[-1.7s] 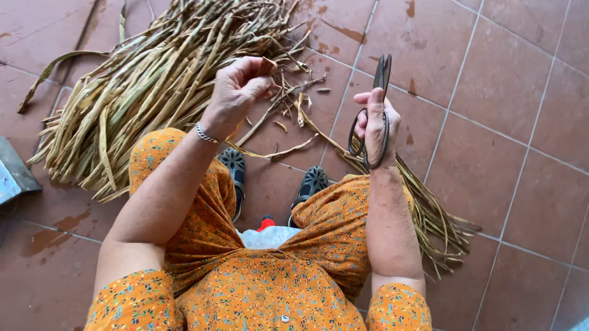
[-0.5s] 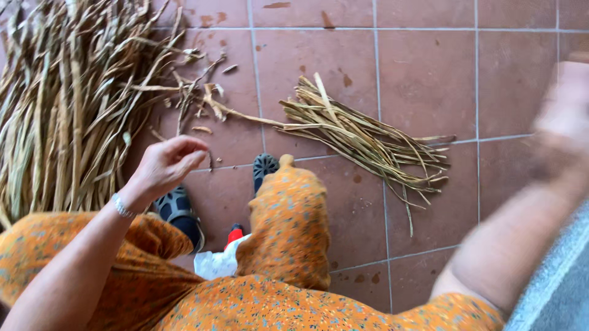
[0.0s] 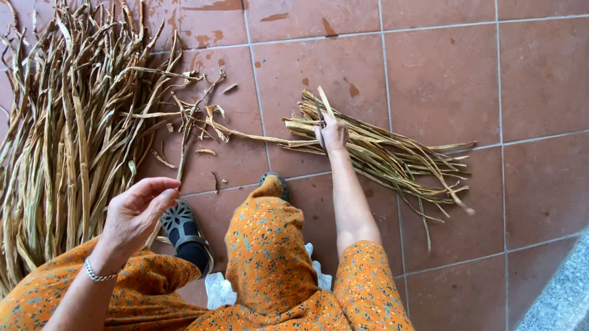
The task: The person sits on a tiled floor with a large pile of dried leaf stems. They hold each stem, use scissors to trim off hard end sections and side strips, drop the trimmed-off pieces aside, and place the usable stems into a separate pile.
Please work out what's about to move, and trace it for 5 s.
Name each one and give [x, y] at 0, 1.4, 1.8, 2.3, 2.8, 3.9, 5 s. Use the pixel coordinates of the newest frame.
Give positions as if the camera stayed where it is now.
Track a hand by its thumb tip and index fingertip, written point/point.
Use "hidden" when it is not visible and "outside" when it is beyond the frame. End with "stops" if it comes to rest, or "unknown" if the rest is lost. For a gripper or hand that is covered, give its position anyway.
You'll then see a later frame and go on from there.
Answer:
black metal scissors: [322, 127] [416, 130] [360, 145] [334, 150] [248, 143] [195, 122] [205, 216]
thin dried leaf stem: [265, 139] [358, 90] [403, 169] hidden hidden hidden hidden
long dried leaf stem: [180, 169] [180, 169] [180, 174] [177, 167] [171, 168] [142, 217] [98, 179]
left hand: [172, 196]/[178, 185] [165, 197]/[169, 188] [195, 185]/[190, 174] [199, 153]/[188, 142] [178, 158]/[172, 141] [116, 211]/[100, 221] [19, 129]/[31, 112]
right hand: [313, 123]/[319, 113] [403, 125]/[406, 121] [357, 142]/[358, 140] [319, 142]/[322, 141] [228, 137]/[227, 139] [165, 115]/[179, 128] [199, 228]/[198, 213]

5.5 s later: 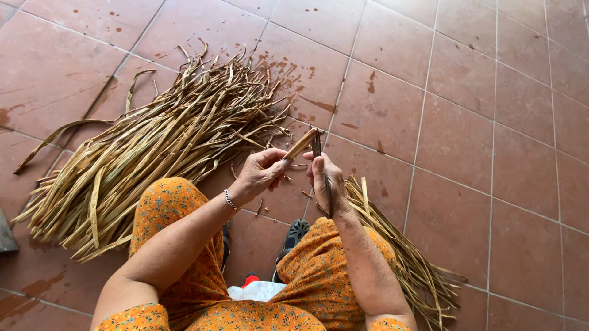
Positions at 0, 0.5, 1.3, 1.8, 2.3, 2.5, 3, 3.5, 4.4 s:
black metal scissors: [322, 170] [324, 169] [337, 154] [398, 192] [444, 220] [400, 217] [357, 200] [336, 138] [294, 203]
long dried leaf stem: [274, 170] [274, 175] [310, 155] [393, 172] [450, 219] [421, 243] [395, 244] hidden hidden
pair of dried leaf stems: hidden hidden hidden [132, 167] [168, 160] [175, 128] [179, 96] [306, 107] [286, 180]
left hand: [287, 160]/[292, 160] [290, 162]/[295, 168] [311, 166]/[308, 153] [144, 166]/[139, 163] [159, 171]/[161, 167] [152, 162]/[152, 156] [158, 130]/[159, 123] [282, 130]/[286, 121] [282, 117]/[286, 109]
right hand: [320, 158]/[306, 158] [323, 158]/[312, 169] [319, 148]/[320, 149] [448, 148]/[450, 152] [439, 216]/[441, 214] [401, 216]/[404, 215] [345, 192]/[356, 195] [339, 126]/[315, 132] [283, 214]/[285, 211]

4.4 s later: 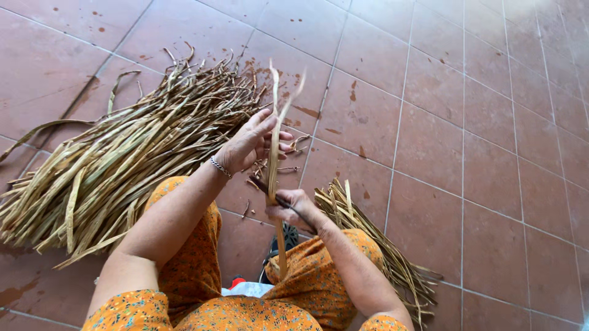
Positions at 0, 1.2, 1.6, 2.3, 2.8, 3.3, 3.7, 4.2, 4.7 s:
black metal scissors: [281, 202] [308, 168] [325, 161] [329, 163] [332, 154] [322, 158] [359, 162] [320, 206] [266, 258]
pair of dried leaf stems: [273, 179] [241, 179] [239, 180] [235, 187] [260, 188] [268, 179] [291, 161] [260, 143] [232, 141]
left hand: [270, 119]/[274, 112] [278, 142]/[278, 146] [277, 143]/[284, 153] [277, 145]/[282, 155] [292, 155]/[294, 156] [293, 155]/[295, 153] [297, 199]/[300, 199] [231, 94]/[242, 97] [217, 86]/[228, 85]
right hand: [270, 213]/[272, 210] [303, 160]/[297, 160] [325, 155]/[311, 149] [330, 152]/[316, 158] [322, 143]/[318, 148] [312, 147]/[310, 147] [358, 142]/[353, 145] [305, 209]/[306, 209] [263, 255]/[267, 251]

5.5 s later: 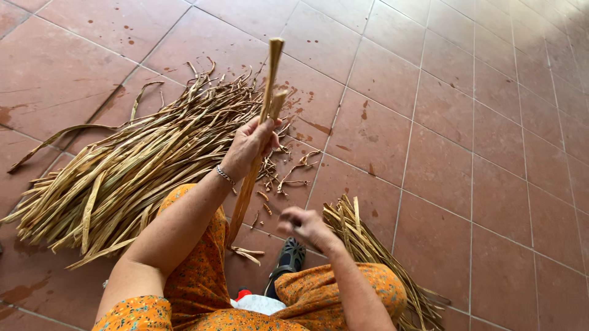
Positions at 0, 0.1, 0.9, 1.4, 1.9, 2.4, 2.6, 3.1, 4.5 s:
black metal scissors: [294, 222] [312, 196] [357, 182] [338, 183] [342, 178] [344, 176] [339, 176] [417, 195] [340, 222]
pair of dried leaf stems: [258, 152] [265, 160] [293, 189] [283, 192] [281, 193] [292, 194] [293, 193] [341, 188] [398, 263]
left hand: [271, 121]/[280, 123] [284, 136]/[294, 135] [316, 187]/[322, 169] [318, 166]/[315, 165] [314, 171]/[314, 169] [310, 168]/[316, 173] [308, 169]/[313, 176] [297, 154]/[304, 149] [219, 127]/[222, 131]
right hand: [279, 227]/[280, 219] [300, 194]/[300, 181] [355, 172]/[350, 162] [336, 171]/[332, 171] [349, 171]/[331, 173] [332, 167]/[333, 167] [326, 166]/[328, 162] [408, 178]/[408, 177] [333, 215]/[341, 211]

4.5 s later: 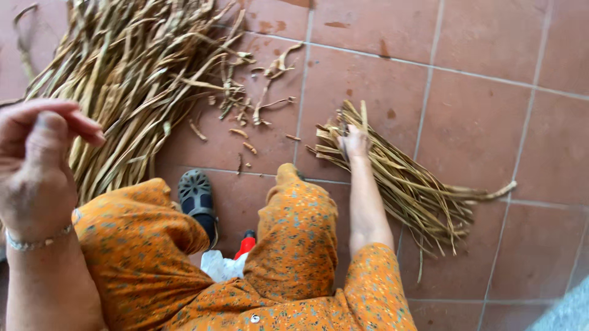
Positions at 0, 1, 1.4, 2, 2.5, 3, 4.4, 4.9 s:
black metal scissors: [343, 140] [240, 93] [215, 112] [258, 91] [289, 94] [260, 150] [313, 129] [330, 125]
small bunch of dried leaf stems: hidden [94, 138] [65, 121] [180, 37] [261, 108] [211, 115] [205, 120] [215, 136]
left hand: [56, 118]/[69, 120] [108, 138]/[92, 134] [71, 121]/[65, 116] [186, 100]/[187, 73] [255, 140]/[252, 113] [188, 65]/[203, 54] [223, 114]/[248, 109] [245, 134]/[263, 120]
right hand: [333, 133]/[342, 126] [219, 99]/[225, 90] [192, 109]/[202, 115] [252, 72]/[240, 70] [258, 105]/[257, 96] [239, 165]/[240, 148] [316, 126]/[292, 105] [328, 122]/[308, 103]

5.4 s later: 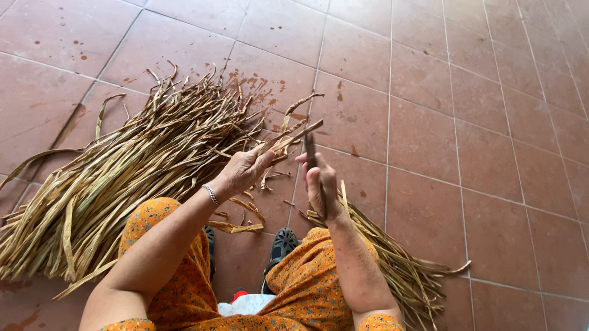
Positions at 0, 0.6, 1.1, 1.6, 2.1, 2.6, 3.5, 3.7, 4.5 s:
black metal scissors: [314, 172] [303, 172] [326, 165] [299, 172] [311, 168] [296, 164] [293, 180] [283, 230] [261, 273]
small bunch of dried leaf stems: [250, 161] [243, 172] [232, 166] [224, 164] [232, 171] [256, 164] [267, 174] [244, 175] [222, 159]
left hand: [273, 156]/[276, 149] [276, 161]/[277, 143] [267, 158]/[268, 153] [240, 129]/[247, 131] [256, 144]/[262, 145] [251, 133]/[279, 130] [253, 136]/[273, 148] [236, 125]/[244, 127] [192, 99]/[209, 94]
right hand: [315, 168]/[300, 161] [299, 167]/[291, 164] [339, 153]/[312, 163] [305, 157]/[286, 167] [317, 153]/[300, 167] [277, 163]/[282, 155] [278, 187]/[280, 200] [264, 236]/[265, 236] [265, 285]/[260, 268]

